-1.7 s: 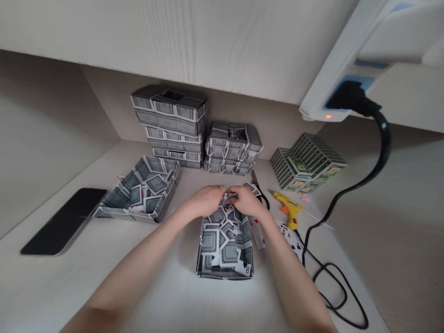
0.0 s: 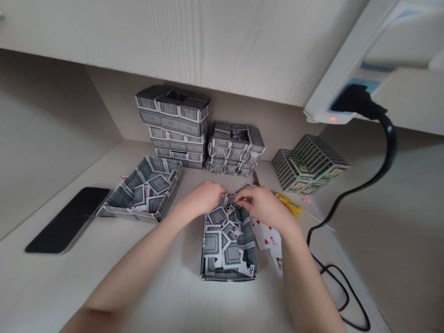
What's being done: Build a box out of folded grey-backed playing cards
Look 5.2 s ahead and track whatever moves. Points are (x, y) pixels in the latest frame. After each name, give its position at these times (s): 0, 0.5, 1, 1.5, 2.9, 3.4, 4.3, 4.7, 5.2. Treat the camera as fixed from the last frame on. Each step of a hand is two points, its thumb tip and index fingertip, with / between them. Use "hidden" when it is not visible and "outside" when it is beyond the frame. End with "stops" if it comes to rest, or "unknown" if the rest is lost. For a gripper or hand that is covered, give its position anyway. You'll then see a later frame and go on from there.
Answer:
folded grey-backed card piece: hidden hidden (232, 204) (234, 199) (237, 185) (234, 194) stops
right hand: (242, 202)/(233, 203) (242, 211)/(238, 214) (240, 202)/(242, 203) (239, 202)/(242, 202) (245, 187)/(254, 160) (245, 188)/(238, 188) (240, 193)/(234, 191) (238, 194)/(235, 193) (245, 191)/(239, 190)

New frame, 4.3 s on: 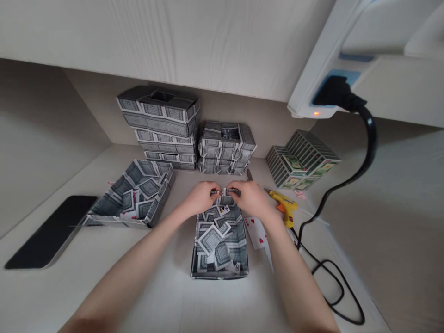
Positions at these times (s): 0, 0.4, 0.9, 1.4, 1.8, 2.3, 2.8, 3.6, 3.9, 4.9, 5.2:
right hand: (232, 193)/(227, 191) (230, 194)/(227, 194) (237, 191)/(232, 190) (236, 194)/(233, 196) (234, 195)/(232, 198) (235, 196)/(233, 199) (233, 197)/(226, 198) (234, 196)/(229, 195) stops

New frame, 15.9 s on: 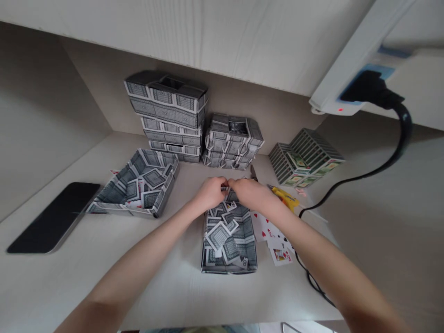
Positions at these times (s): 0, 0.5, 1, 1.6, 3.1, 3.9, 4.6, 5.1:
right hand: (239, 191)/(231, 186) (239, 191)/(232, 186) (239, 193)/(231, 188) (239, 192)/(234, 188) (246, 191)/(242, 192) (239, 192)/(236, 192) stops

